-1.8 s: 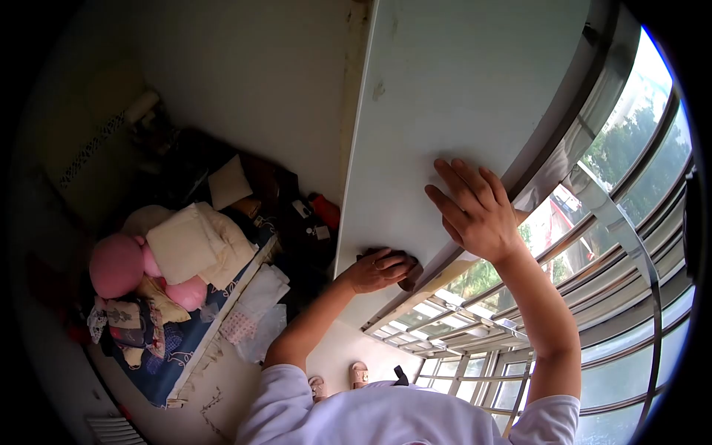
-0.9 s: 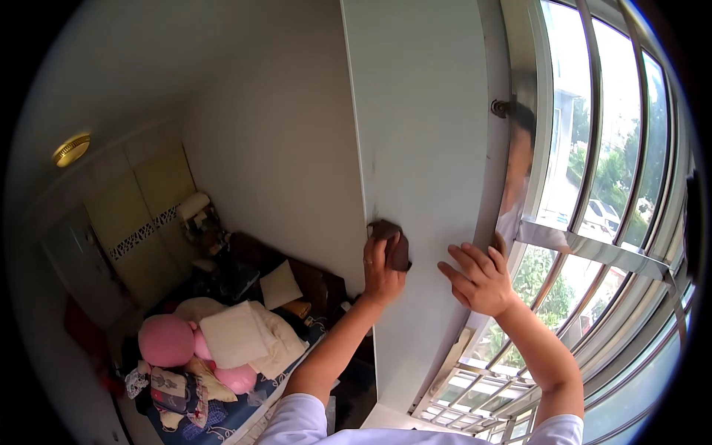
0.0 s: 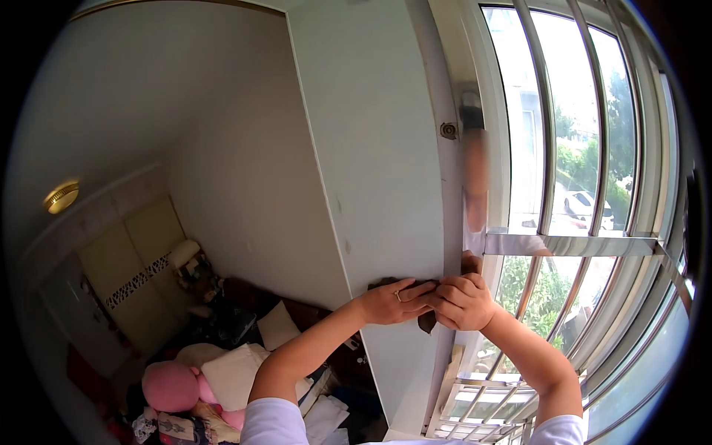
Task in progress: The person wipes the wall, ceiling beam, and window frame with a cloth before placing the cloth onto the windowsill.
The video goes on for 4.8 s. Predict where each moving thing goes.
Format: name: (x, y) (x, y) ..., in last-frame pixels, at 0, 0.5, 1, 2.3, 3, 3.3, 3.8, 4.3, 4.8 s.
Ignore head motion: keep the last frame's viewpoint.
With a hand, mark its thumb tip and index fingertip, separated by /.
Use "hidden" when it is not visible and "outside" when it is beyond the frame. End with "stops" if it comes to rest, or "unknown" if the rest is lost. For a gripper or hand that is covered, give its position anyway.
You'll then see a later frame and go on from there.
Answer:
dark brown cloth: (409, 300) (415, 73) (369, 40) (340, 243) (286, 334) (285, 355) (304, 352) (231, 327) (213, 45)
left hand: (418, 308)/(431, 297) (405, 97)/(413, 65) (373, 55)/(362, 28) (339, 252)/(325, 229) (281, 328)/(286, 313) (261, 340)/(267, 324) (287, 343)/(283, 327) (224, 329)/(206, 308) unknown
right hand: (439, 307)/(434, 298) (440, 301)/(433, 298) (441, 300)/(437, 301) (438, 301)/(432, 296) (288, 348)/(295, 320) (294, 342)/(283, 335) (311, 325)/(298, 324) (240, 322)/(230, 313) (225, 36)/(228, 32)

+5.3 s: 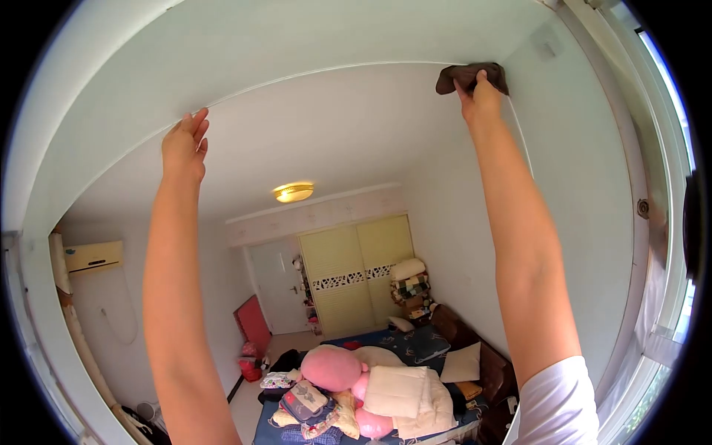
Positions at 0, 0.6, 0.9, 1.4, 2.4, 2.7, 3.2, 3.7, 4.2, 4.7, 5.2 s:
dark brown cloth: (471, 77) (415, 76) (430, 77) (288, 90) (357, 75) (336, 78) (306, 86) (279, 94) (256, 103) (240, 106) (150, 147)
left hand: (185, 111)/(190, 113) (178, 122)/(182, 121) (172, 132)/(168, 128) (134, 155)/(141, 147) (123, 146)/(133, 145) (120, 150)/(129, 148) unknown
right hand: (482, 68)/(477, 69) (424, 61)/(424, 57) (442, 67)/(433, 65) (298, 74)/(283, 77) (370, 60)/(356, 59) (355, 60)/(349, 57) unknown

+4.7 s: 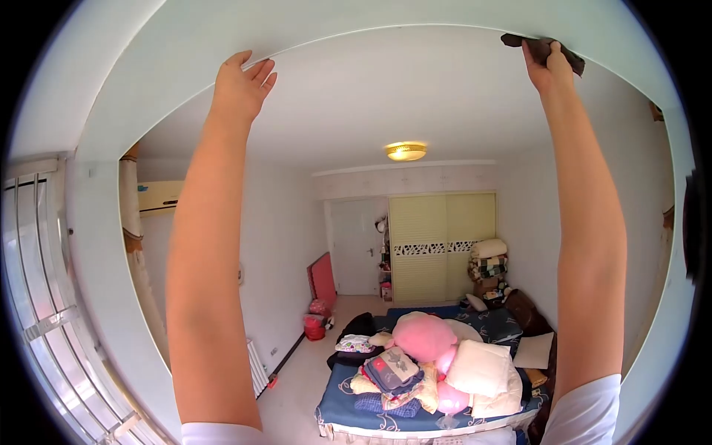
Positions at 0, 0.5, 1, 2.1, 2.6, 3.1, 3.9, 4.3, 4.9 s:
dark brown cloth: (543, 51) (426, 33) (431, 34) (369, 40) (375, 40) (373, 38) (240, 79) (292, 57) (196, 104)
left hand: (249, 53)/(248, 58) (221, 77)/(228, 74) (208, 74)/(221, 79) (176, 113)/(185, 108) (181, 132)/(189, 128) (163, 126)/(172, 120) (142, 137)/(152, 130) (136, 135)/(146, 128) (132, 161)/(141, 155)
right hand: (554, 41)/(547, 39) (435, 17)/(425, 14) (443, 18)/(444, 16) (375, 23)/(370, 23) (380, 24)/(381, 22) (375, 22)/(369, 21) (235, 64)/(243, 59) (288, 40)/(294, 38) (197, 89)/(195, 92)

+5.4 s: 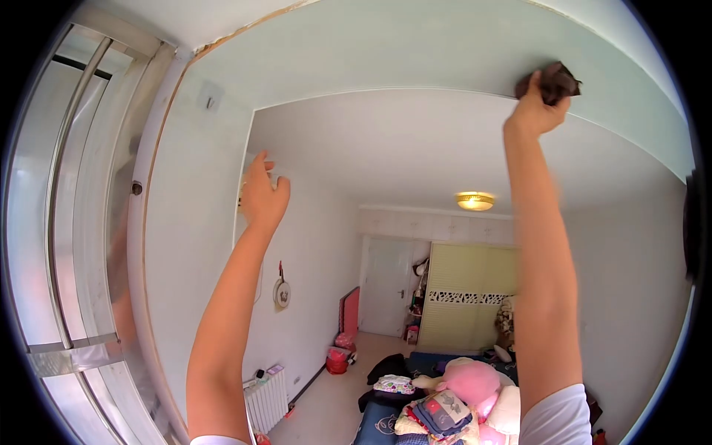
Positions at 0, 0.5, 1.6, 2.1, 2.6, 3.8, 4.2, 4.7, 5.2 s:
dark brown cloth: (551, 82) (352, 69) (445, 52) (314, 73) (562, 92) (550, 59) (660, 135) (608, 120) (666, 147)
left hand: (279, 179)/(266, 155) (253, 209)/(258, 183) (236, 223)/(241, 212) (239, 219)/(240, 215) (233, 222)/(238, 216) (498, 176)/(511, 160) (496, 113)/(504, 75) (514, 93)/(496, 53) (511, 86)/(485, 50)
right hand: (532, 73)/(548, 76) (365, 85)/(348, 62) (432, 68)/(419, 59) (325, 92)/(314, 88) (561, 112)/(552, 105) (556, 81)/(549, 75) (655, 142)/(654, 126) (608, 136)/(605, 129) (660, 156)/(658, 146)

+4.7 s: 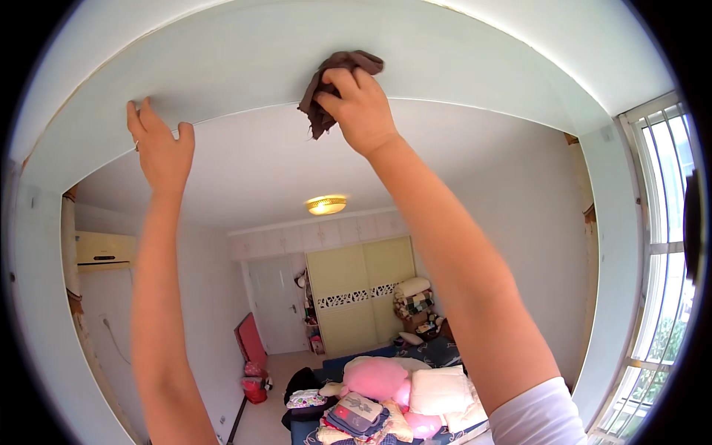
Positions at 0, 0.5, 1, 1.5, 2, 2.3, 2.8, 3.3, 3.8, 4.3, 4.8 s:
dark brown cloth: (334, 83) (474, 80) (409, 66) (548, 100) (498, 82) (457, 79) (539, 115) (563, 102) (570, 106) (587, 130) (534, 119)
left hand: (177, 121)/(148, 95) (183, 112)/(145, 96) (280, 70)/(243, 31) (346, 58)/(296, 21) (352, 62)/(296, 24) (348, 63)/(296, 22) (411, 46)/(354, 20) (471, 75)/(434, 35) (485, 68)/(458, 34) (486, 68)/(459, 39) (487, 63)/(456, 44)
right hand: (339, 104)/(327, 97) (466, 96)/(457, 83) (426, 68)/(412, 54) (547, 108)/(545, 96) (492, 93)/(489, 86) (463, 98)/(455, 89) (538, 125)/(535, 122) (557, 109)/(561, 99) (570, 118)/(570, 110) (585, 129)/(588, 120) (544, 113)/(540, 114)

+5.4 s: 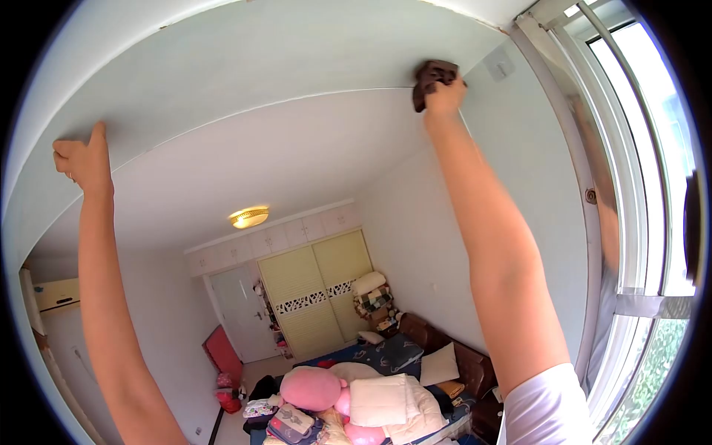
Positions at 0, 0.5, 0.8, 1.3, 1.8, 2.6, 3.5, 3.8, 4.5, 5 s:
dark brown cloth: (433, 80) (439, 40) (462, 47) (460, 67) (501, 138) (501, 363) outside outside outside (494, 308)
left hand: (99, 124)/(67, 143) (265, 119)/(252, 63) (268, 116)/(268, 62) (287, 228)/(307, 194) (309, 385)/(315, 374) outside outside outside outside (495, 308)/(487, 295)
right hand: (430, 81)/(441, 66) (439, 54)/(450, 28) (455, 62)/(471, 36) (461, 83)/(456, 56) (508, 151)/(495, 136) (504, 372)/(497, 368) outside outside (537, 421)/(536, 412) (568, 368)/(563, 363)

